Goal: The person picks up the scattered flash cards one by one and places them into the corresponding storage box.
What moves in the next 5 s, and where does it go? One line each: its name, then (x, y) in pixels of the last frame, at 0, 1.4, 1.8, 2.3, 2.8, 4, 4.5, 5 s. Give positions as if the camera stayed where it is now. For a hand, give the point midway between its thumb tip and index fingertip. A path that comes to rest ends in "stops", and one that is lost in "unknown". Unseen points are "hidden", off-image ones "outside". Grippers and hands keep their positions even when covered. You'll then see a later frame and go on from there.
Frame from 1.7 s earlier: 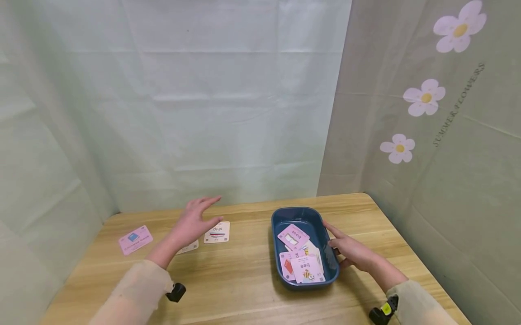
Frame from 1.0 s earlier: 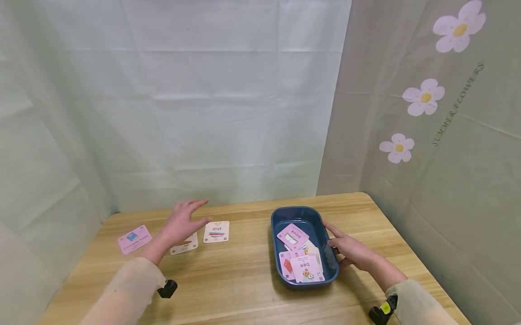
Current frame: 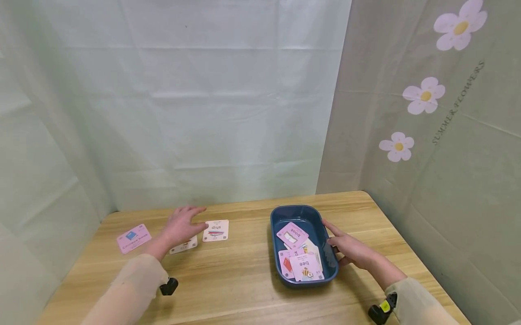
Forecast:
left hand: (197, 216) (201, 229) (202, 229) (202, 229) (202, 229) (200, 230) (198, 229) (197, 226)

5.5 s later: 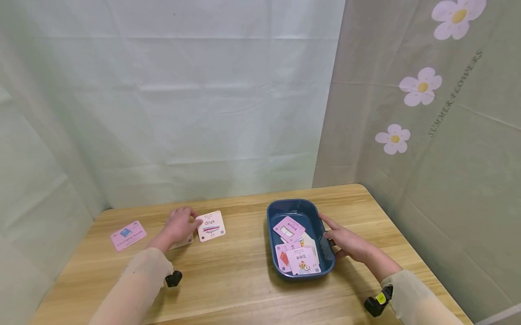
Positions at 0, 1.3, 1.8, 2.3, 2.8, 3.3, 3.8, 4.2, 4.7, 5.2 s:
cream ship flash card: (211, 226) (209, 220) (210, 218) (208, 214) (208, 211) (208, 207) (210, 205) (215, 203) (219, 202) (226, 202)
left hand: (189, 221) (187, 217) (187, 215) (185, 213) (185, 210) (184, 206) (186, 204) (189, 202) (195, 200) (200, 200)

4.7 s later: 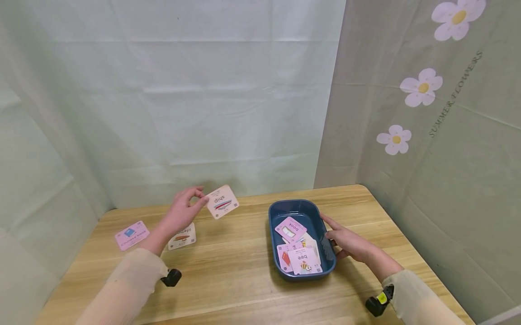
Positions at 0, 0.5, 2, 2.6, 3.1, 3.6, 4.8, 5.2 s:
cream ship flash card: (221, 202) (228, 202) (253, 204) (264, 206) (275, 207) (287, 211) (301, 233) (300, 236)
left hand: (197, 200) (202, 200) (228, 202) (241, 203) (251, 203) (265, 206) (283, 222) (283, 224)

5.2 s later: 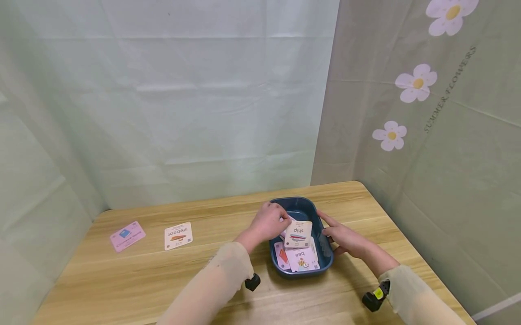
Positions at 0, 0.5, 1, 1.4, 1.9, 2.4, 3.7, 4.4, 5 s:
left hand: (280, 222) (283, 223) (283, 216) (285, 213) (285, 209) (281, 204) (248, 202) (220, 207) (202, 209)

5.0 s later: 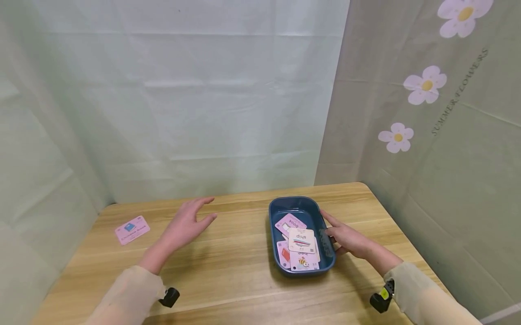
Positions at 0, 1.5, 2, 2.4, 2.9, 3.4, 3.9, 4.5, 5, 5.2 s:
left hand: (206, 206) (169, 213) (166, 223) (167, 229) (166, 231) (166, 231) (167, 231) (166, 232) (165, 231) (164, 227)

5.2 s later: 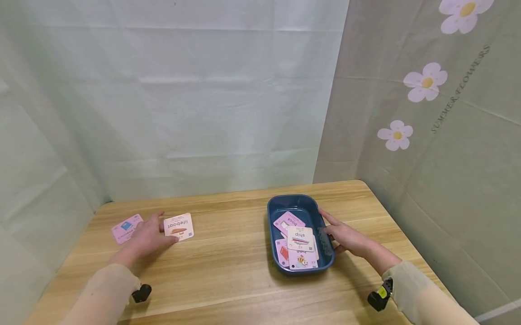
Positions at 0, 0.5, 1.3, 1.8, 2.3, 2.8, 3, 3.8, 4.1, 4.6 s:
cream lifeboat flash card: (178, 227) (176, 229) (176, 229) (175, 227) (177, 221) (180, 216) (181, 215) (185, 208) (189, 207) (199, 206)
left hand: (161, 226) (158, 226) (151, 222) (150, 220) (152, 216) (155, 211) (156, 211) (159, 206) (163, 205) (173, 204)

